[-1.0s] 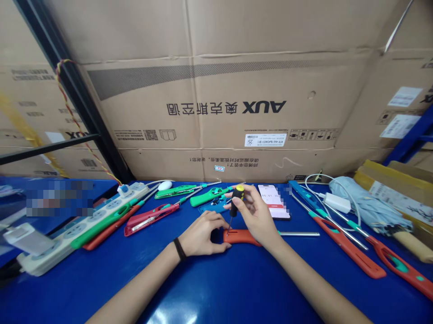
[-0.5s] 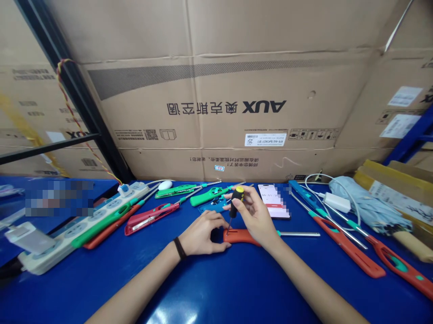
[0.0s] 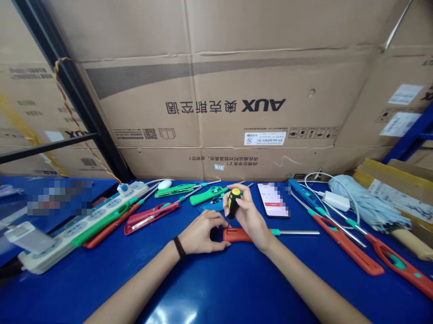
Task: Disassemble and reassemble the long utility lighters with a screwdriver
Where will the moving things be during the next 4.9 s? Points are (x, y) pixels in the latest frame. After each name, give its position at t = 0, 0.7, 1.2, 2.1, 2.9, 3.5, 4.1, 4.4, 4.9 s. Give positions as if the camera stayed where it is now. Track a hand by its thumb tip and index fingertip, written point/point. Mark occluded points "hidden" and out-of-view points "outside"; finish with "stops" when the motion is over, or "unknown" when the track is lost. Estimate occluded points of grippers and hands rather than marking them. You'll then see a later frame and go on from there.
black and yellow screwdriver: (232, 206) (233, 204) (235, 212) (234, 212) (239, 210) (235, 219) (242, 216) (241, 218) (242, 213)
orange utility lighter: (246, 235) (244, 238) (249, 245) (251, 247) stops
left hand: (230, 246)/(230, 232) (230, 249)/(232, 234) (234, 255)/(236, 239) (236, 256)/(238, 240) (236, 257)/(237, 239) (237, 256)/(238, 239) (238, 258)/(236, 240) (238, 257)/(235, 241) (239, 261)/(239, 242)
right hand: (236, 195)/(228, 192) (239, 187)/(226, 198) (241, 189)/(227, 209) (238, 199)/(225, 202) (245, 197)/(230, 203) (237, 212)/(233, 208) (246, 205)/(231, 201) (243, 211)/(231, 208) (248, 201)/(231, 203)

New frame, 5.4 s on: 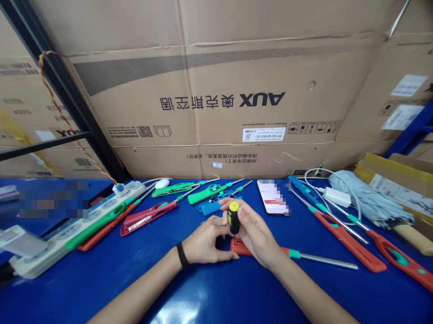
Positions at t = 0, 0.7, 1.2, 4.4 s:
black and yellow screwdriver: (234, 221) (242, 215) (241, 215) (236, 220)
right hand: (240, 205)/(225, 208) (242, 205)/(236, 203) (247, 201)/(230, 203) (240, 207)/(232, 209)

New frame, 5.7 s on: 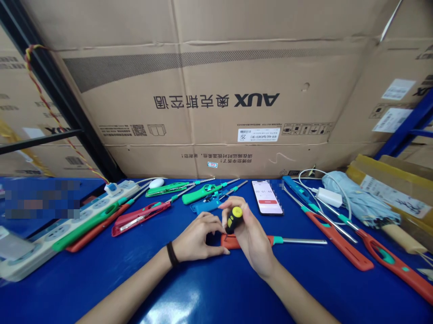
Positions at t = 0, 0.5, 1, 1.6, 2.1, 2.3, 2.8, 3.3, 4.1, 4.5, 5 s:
black and yellow screwdriver: (233, 221) (232, 221) (232, 220) (251, 214) (291, 206) (290, 260) (269, 221) (260, 221) (271, 213) (273, 213) (275, 213)
orange utility lighter: (237, 242) (235, 243) (240, 246) (247, 252) (253, 262) (235, 226) (176, 220) (151, 223) (106, 230) stops
blue lighter casing cover half: (207, 207) (207, 207) (207, 207) (207, 207) (207, 207) (207, 207) (207, 207) (207, 207) (207, 207) (207, 207) (226, 201)
blue lighter casing base half: (204, 202) (204, 202) (204, 202) (204, 202) (204, 202) (204, 202) (204, 202) (204, 202) (204, 202) (204, 202) (220, 194)
left hand: (230, 254)/(226, 238) (229, 252)/(228, 236) (231, 255)/(232, 237) (231, 257)/(230, 239) (245, 277)/(233, 255) (225, 238)/(212, 229) (171, 230)/(158, 237) unknown
right hand: (245, 205)/(223, 212) (223, 219)/(232, 214) (229, 210)/(220, 215) (243, 202)/(242, 218) (307, 193)/(295, 223) (329, 277)/(308, 283) (272, 207)/(274, 234) (256, 204)/(264, 231) (269, 187)/(274, 211) (269, 187)/(275, 210) (272, 185)/(277, 208)

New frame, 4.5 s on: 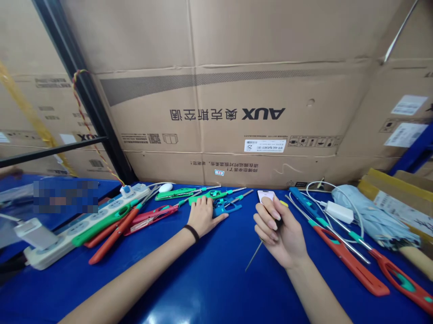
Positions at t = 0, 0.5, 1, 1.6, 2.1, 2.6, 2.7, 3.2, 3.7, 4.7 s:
black and yellow screwdriver: (276, 223) (278, 223) (288, 220) (296, 217) (297, 218) (299, 217) (299, 218) (292, 216) (271, 222) (252, 241)
blue lighter casing cover half: (226, 210) (230, 209) (229, 213) (233, 218) (230, 265) (243, 258) (249, 253) (226, 244) (226, 244) (222, 249)
blue lighter casing base half: (220, 204) (225, 202) (225, 208) (200, 223) (181, 264) (203, 236) (209, 232) (228, 234) stops
metal lighter nozzle with wires: (244, 195) (244, 195) (249, 201) (249, 205) (253, 233) (276, 255) (280, 253) (276, 251) stops
left hand: (227, 214)/(212, 204) (234, 209)/(221, 200) (231, 218)/(220, 209) (240, 218)/(230, 211) (235, 270)/(229, 256) (251, 267)/(244, 247) (257, 264)/(250, 243) (178, 274)/(184, 262) (183, 248)/(180, 252) (221, 263)/(219, 243)
right hand: (273, 197)/(278, 220) (276, 195)/(280, 218) (289, 191)/(294, 214) (298, 189)/(304, 211) (298, 191)/(303, 214) (299, 190)/(305, 212) (299, 189)/(304, 210) (281, 195)/(288, 211) (247, 212)/(259, 224) (243, 260)/(243, 243)

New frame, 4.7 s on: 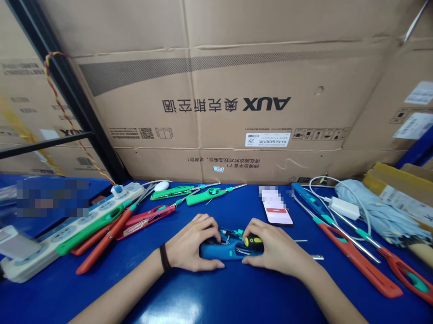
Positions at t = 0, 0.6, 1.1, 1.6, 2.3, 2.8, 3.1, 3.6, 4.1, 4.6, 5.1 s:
black and yellow screwdriver: (256, 242) (279, 212) (260, 226) (258, 235) (278, 246) (285, 235) (285, 235) (258, 239) (262, 229) (257, 230) (258, 227)
blue lighter casing cover half: (225, 253) (247, 208) (237, 218) stops
blue lighter casing base half: (229, 238) (233, 241) (232, 253) (236, 254) (238, 252) (238, 252) (238, 252) (238, 252) (235, 251) (236, 251) (238, 254)
metal lighter nozzle with wires: (313, 257) (313, 257) (313, 257) (313, 257) (270, 265) (278, 243) (276, 246) (303, 243) stops
small teal lighter trigger: (238, 233) (238, 233) (238, 233) (242, 235) (247, 232) (247, 232) (247, 232) (247, 232) (245, 229) (244, 228) (245, 223)
clear lighter fuel tank: hidden (215, 244) (212, 254) (217, 260) (210, 257) (210, 257) (209, 258) (208, 265) stops
left hand: (223, 267)/(221, 245) (223, 258)/(230, 237) (223, 265)/(226, 249) (224, 248)/(225, 248) (221, 232)/(221, 232) (222, 240)/(223, 237) (212, 272)/(213, 255) (220, 245)/(219, 244) (219, 239)/(217, 240) (228, 236)/(228, 231) (227, 233)/(227, 234)
right hand: (246, 262)/(246, 244) (260, 210)/(266, 214) (247, 230)/(245, 223) (242, 239)/(245, 237) (274, 274)/(273, 261) (285, 248)/(277, 244) (282, 250)/(277, 244) (247, 247)/(248, 243) (249, 232)/(249, 226) (243, 232)/(247, 229) (248, 227)/(251, 228)

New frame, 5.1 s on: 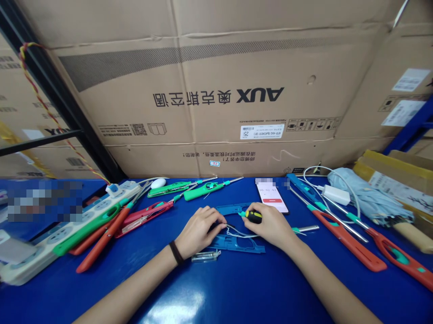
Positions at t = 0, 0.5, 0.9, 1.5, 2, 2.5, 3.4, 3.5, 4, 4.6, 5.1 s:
black and yellow screwdriver: (255, 217) (258, 215) (256, 220) (257, 217) (256, 219) (253, 225) (256, 222) (256, 223) (251, 233) (257, 220) (257, 218)
blue lighter casing base half: (237, 244) (238, 246) (240, 247) (235, 232) (234, 232) (232, 235) (234, 237) (234, 234) (229, 231) (232, 230) (234, 231)
small teal lighter trigger: (242, 214) (249, 211) hidden hidden hidden hidden (244, 224) (244, 224) (244, 223) (244, 222) (239, 222)
left hand: (225, 225)/(226, 226) (227, 227)/(233, 225) (231, 231)/(235, 229) (222, 220)/(225, 221) (223, 221)/(225, 219) (224, 229)/(231, 224) (222, 225)/(229, 223) (221, 224)/(227, 221) (221, 220)/(226, 218) stops
right hand: (245, 218)/(248, 218) (249, 217)/(246, 210) (245, 223)/(245, 217) (248, 221)/(247, 215) (246, 221)/(246, 215) (239, 229)/(241, 220) (242, 226)/(244, 224) (242, 228)/(243, 226) (240, 244)/(239, 240) (239, 227)/(239, 223) (241, 223)/(236, 217)

